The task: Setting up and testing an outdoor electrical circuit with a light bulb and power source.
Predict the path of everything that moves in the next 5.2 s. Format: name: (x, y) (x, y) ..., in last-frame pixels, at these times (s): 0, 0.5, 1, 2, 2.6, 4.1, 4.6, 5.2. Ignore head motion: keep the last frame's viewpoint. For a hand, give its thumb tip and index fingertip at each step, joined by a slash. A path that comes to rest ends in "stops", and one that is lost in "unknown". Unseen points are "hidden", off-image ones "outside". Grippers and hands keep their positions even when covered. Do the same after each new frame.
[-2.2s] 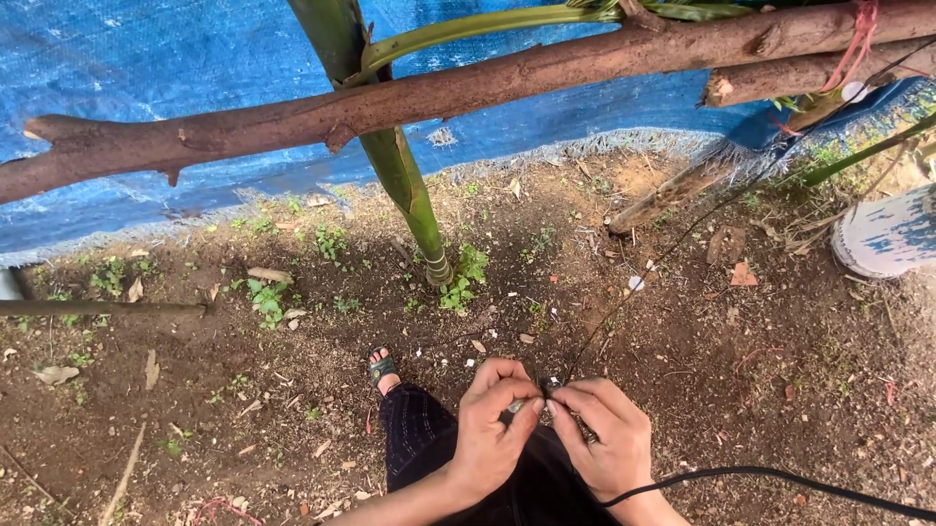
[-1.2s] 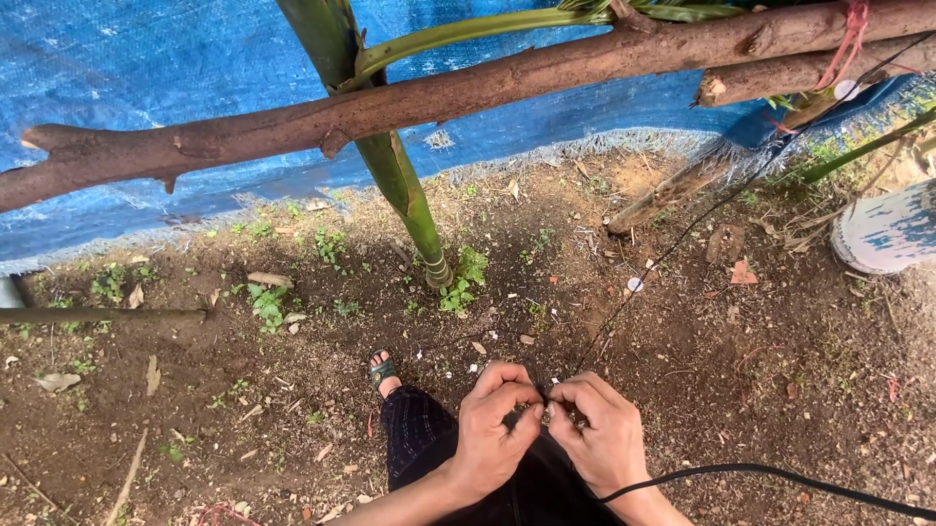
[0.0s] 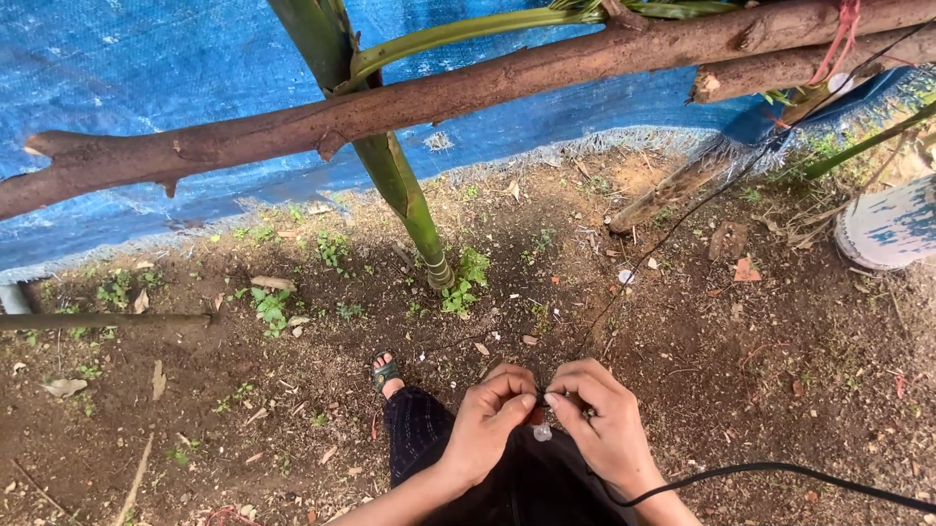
black wire string light with small white bulbs: (622, 289) (626, 303) (624, 303) (614, 307) (612, 314) (576, 277) (596, 282) (585, 284)
strip of black electrical tape: (543, 400) (548, 414) (537, 412) (532, 430) (503, 428) (478, 379) (485, 374) (458, 389)
slim black hand tool: (588, 412) (585, 423) (600, 440) hidden hidden hidden (545, 388) (502, 402)
left hand: (537, 398)/(538, 407) (543, 414)/(539, 423) (530, 411)/(532, 414) (527, 434)/(529, 436) (495, 433)/(502, 431) (472, 379)/(474, 384) (475, 378)/(480, 383) (455, 391)/(451, 402)
right hand: (549, 398)/(549, 394) (558, 404)/(562, 405) (555, 420)/(551, 406) (541, 423)/(540, 426) (537, 433)/(537, 413) (489, 372)/(486, 371) (502, 371)/(505, 350) (465, 384)/(467, 382)

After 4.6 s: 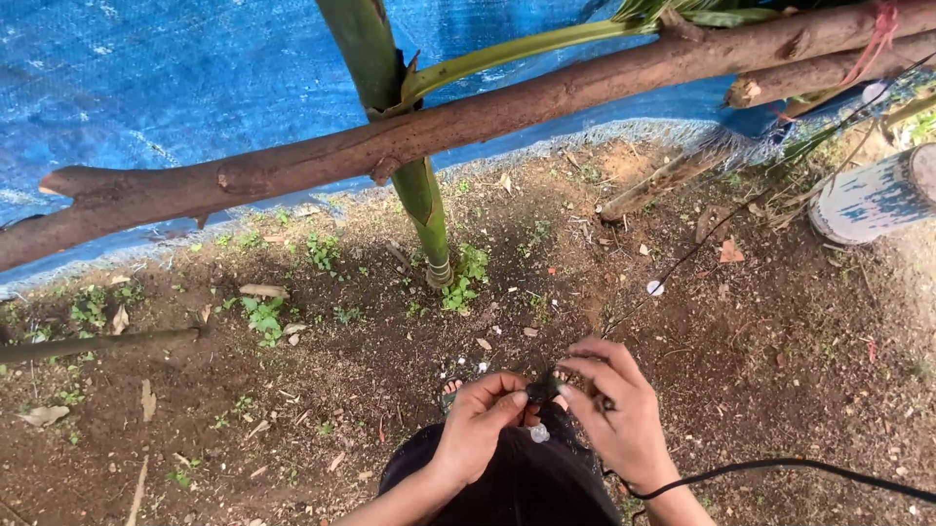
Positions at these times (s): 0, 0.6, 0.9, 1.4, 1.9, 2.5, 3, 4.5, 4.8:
black wire string light with small white bulbs: (648, 294) (637, 296) (637, 299) (659, 307) (657, 298) (669, 291) (683, 298) (709, 313) (681, 289)
strip of black electrical tape: (540, 392) (513, 408) (529, 414) (563, 408) (572, 423) (596, 413) (621, 404) (603, 387) (608, 386)
slim black hand tool: (605, 403) (562, 420) (579, 402) (597, 423) (606, 447) (647, 427) (682, 409) hidden hidden
left hand: (527, 396)/(533, 399) (509, 410)/(507, 422) (517, 417)/(510, 429) (554, 416)/(551, 419) (561, 422)/(557, 427) (576, 427)/(583, 416) (603, 410)/(609, 422) (602, 405)/(604, 408) (607, 404)/(601, 408)
right hand: (560, 389)/(559, 366) (522, 404)/(521, 400) (534, 403)/(536, 412) (570, 398)/(568, 405) (580, 412)/(572, 430) (610, 403)/(599, 409) (638, 400)/(627, 401) (616, 394)/(620, 403) (610, 391)/(620, 401)

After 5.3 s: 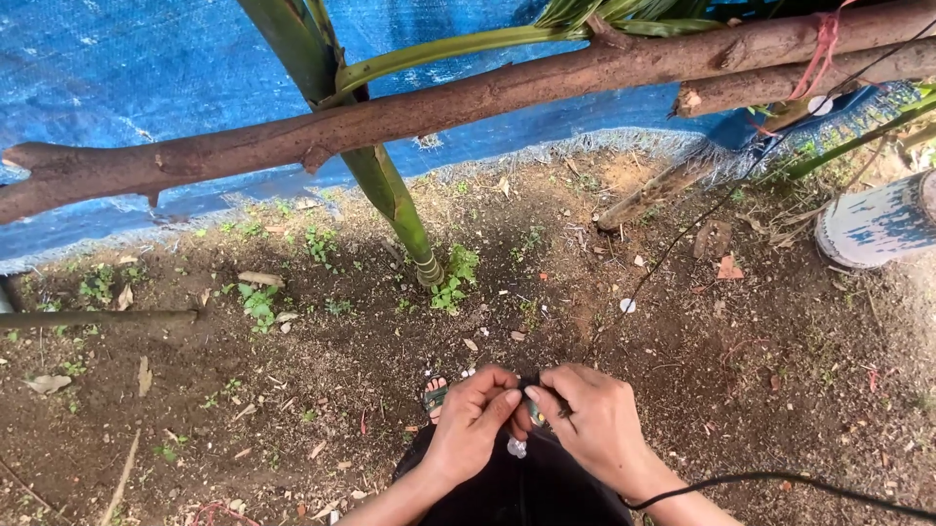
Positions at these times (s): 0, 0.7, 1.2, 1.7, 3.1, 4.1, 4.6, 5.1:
black wire string light with small white bulbs: (627, 305) (616, 309) (602, 309) (615, 324) (612, 324) (618, 323) (609, 311) (611, 309)
strip of black electrical tape: (526, 386) (545, 409) (561, 446) (553, 431) (538, 413) (554, 445) (554, 430) (552, 413)
slim black hand tool: (565, 411) (596, 421) (617, 458) (631, 402) (589, 427) (627, 393) (612, 425) hidden
left hand: (518, 392)/(522, 404) (530, 421)/(534, 415) (543, 427)/(546, 436) (526, 418)/(530, 422) (532, 431)/(527, 438) (550, 446)/(540, 447) (538, 422)/(531, 422) (541, 430)/(532, 435)
right hand: (532, 391)/(549, 395) (547, 413)/(544, 406) (568, 425)/(550, 429) (591, 396)/(569, 392) (541, 437)/(541, 422) (566, 462)/(558, 456) (560, 443)/(550, 402) (568, 408)/(569, 365)

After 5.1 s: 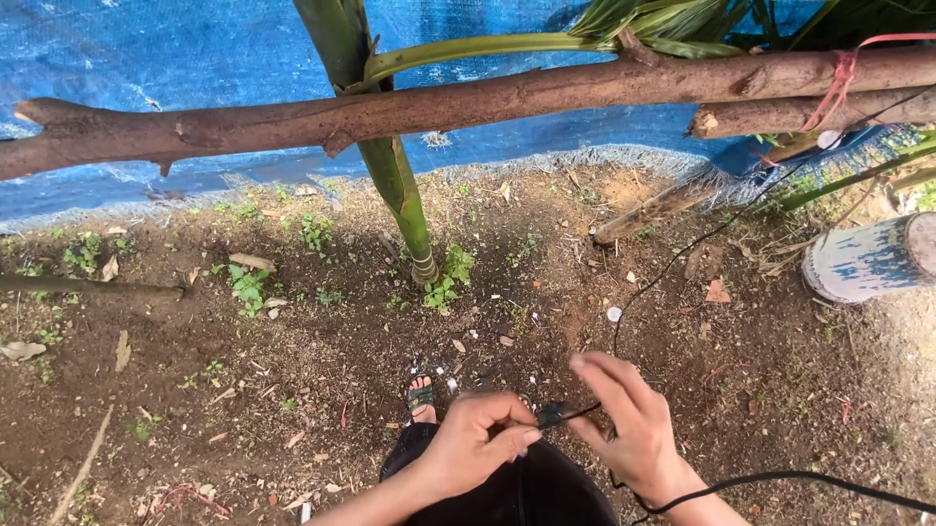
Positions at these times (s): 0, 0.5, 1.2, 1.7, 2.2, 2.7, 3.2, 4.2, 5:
black wire string light with small white bulbs: (617, 319) (613, 312) (623, 316) (627, 319) (629, 316) (627, 319) (637, 329) (627, 315) (628, 320)
slim black hand tool: hidden hidden (612, 437) (615, 433) (617, 430) (620, 426) (615, 436) (633, 453) (647, 393)
left hand: (539, 432)/(529, 437) (539, 425)/(530, 433) (551, 424)/(543, 389) (552, 412)/(558, 419) (554, 425)/(562, 413) (557, 426)/(565, 426) (561, 433)/(565, 434) (557, 424)/(546, 425) (557, 434)/(554, 447)
right hand: (566, 413)/(570, 370) (553, 425)/(550, 422) (566, 416)/(563, 405) (565, 421)/(562, 416) (568, 422)/(562, 421) (568, 426)/(561, 428) (564, 440)/(569, 439) (578, 425)/(579, 397) (586, 442)/(573, 427)

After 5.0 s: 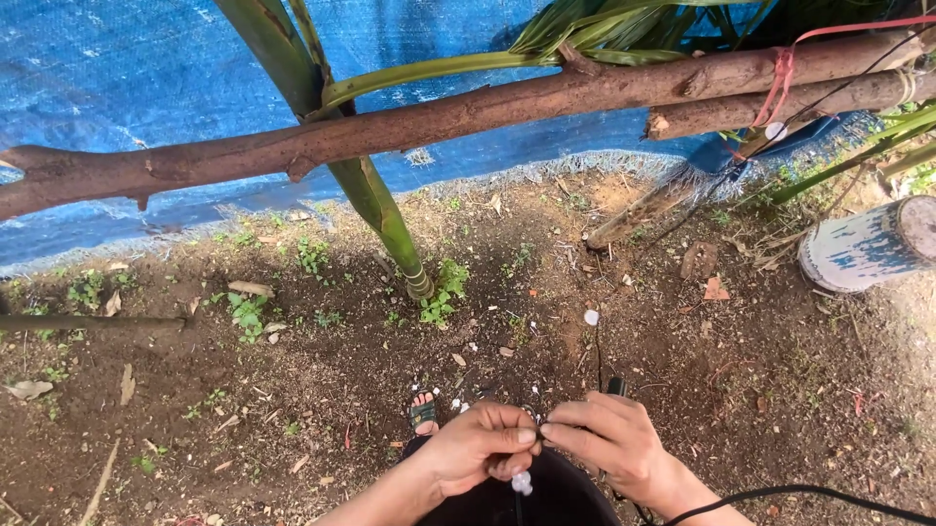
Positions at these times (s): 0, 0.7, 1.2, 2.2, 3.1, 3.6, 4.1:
black wire string light with small white bulbs: (597, 319) (598, 316) (597, 311) (659, 339) (801, 315) (647, 139) (805, 106)
slim black hand tool: (616, 389) (628, 389) (626, 385) hidden (887, 393) outside outside
left hand: (536, 437)/(534, 450) (534, 431)/(529, 445) (541, 427)/(532, 418) (598, 417)/(566, 420) (607, 334)/(600, 347) (633, 220)/(635, 221) (705, 167)/(703, 175)
right hand: (559, 441)/(546, 427) (548, 425)/(547, 425) (555, 411)/(545, 409) (615, 449)/(605, 424) (848, 392)/(796, 378) (928, 186)/(893, 181) outside

